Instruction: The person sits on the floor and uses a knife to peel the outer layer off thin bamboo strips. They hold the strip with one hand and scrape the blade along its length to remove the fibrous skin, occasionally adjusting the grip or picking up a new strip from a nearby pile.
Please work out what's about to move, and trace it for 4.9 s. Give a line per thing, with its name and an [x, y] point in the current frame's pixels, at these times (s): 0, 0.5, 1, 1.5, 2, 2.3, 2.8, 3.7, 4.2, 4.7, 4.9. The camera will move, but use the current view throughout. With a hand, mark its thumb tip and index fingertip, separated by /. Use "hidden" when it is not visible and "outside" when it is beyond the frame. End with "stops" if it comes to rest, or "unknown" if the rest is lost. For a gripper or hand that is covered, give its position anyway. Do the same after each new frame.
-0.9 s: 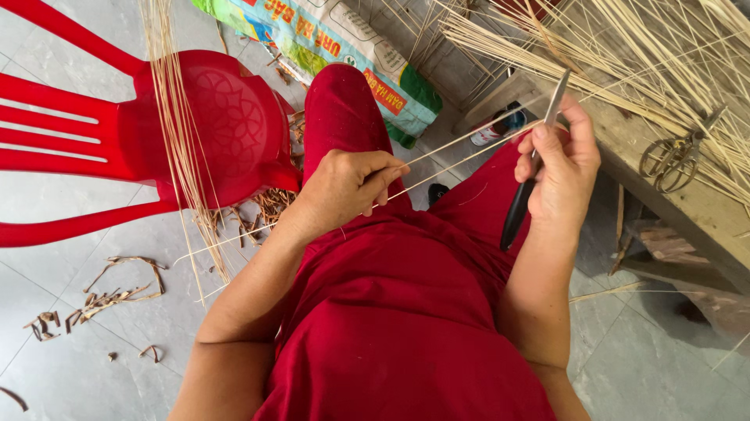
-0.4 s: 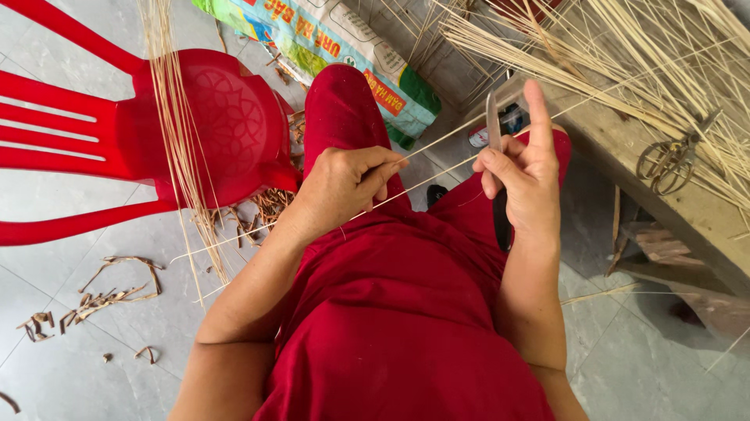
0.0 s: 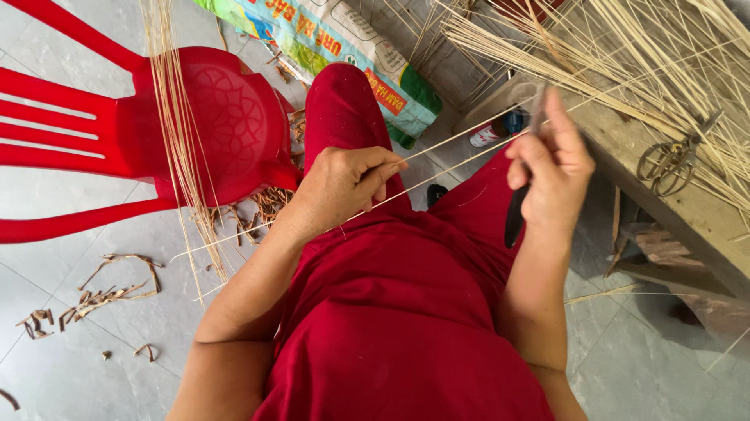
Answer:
black-handled knife: [526, 166] [537, 186] [571, 186] [568, 195] [550, 186] [540, 187] [654, 137] [652, 123] stops
metal scissors: [676, 157] [676, 157] [676, 157] [676, 157] [676, 157] [676, 157] [676, 157] [690, 154] [707, 182] [709, 173] [702, 152]
thin bamboo strip: [408, 159] [413, 163] [399, 164] [407, 155] [412, 168] [422, 168] [428, 140] [438, 140] [432, 139] [433, 142] [429, 148]
thin bamboo strip: [459, 164] [458, 167] [460, 167] [477, 160] stops
left hand: [396, 168]/[403, 164] [402, 170]/[412, 175] [378, 169]/[388, 172] [387, 162]/[399, 165] [390, 172]/[399, 177] [403, 177]/[414, 168] [409, 153]/[418, 151] [420, 153]/[429, 150] [417, 150]/[425, 146] [415, 154]/[424, 150] [414, 159]/[423, 155]
right hand: [527, 139]/[554, 96] [543, 159]/[553, 113] [586, 156]/[567, 121] [587, 160]/[574, 119] [546, 159]/[536, 119] [522, 157]/[509, 125] [668, 114]/[669, 109] [662, 168]/[698, 157] [691, 182]/[694, 178] [659, 192]/[678, 176] [684, 188]/[664, 146]

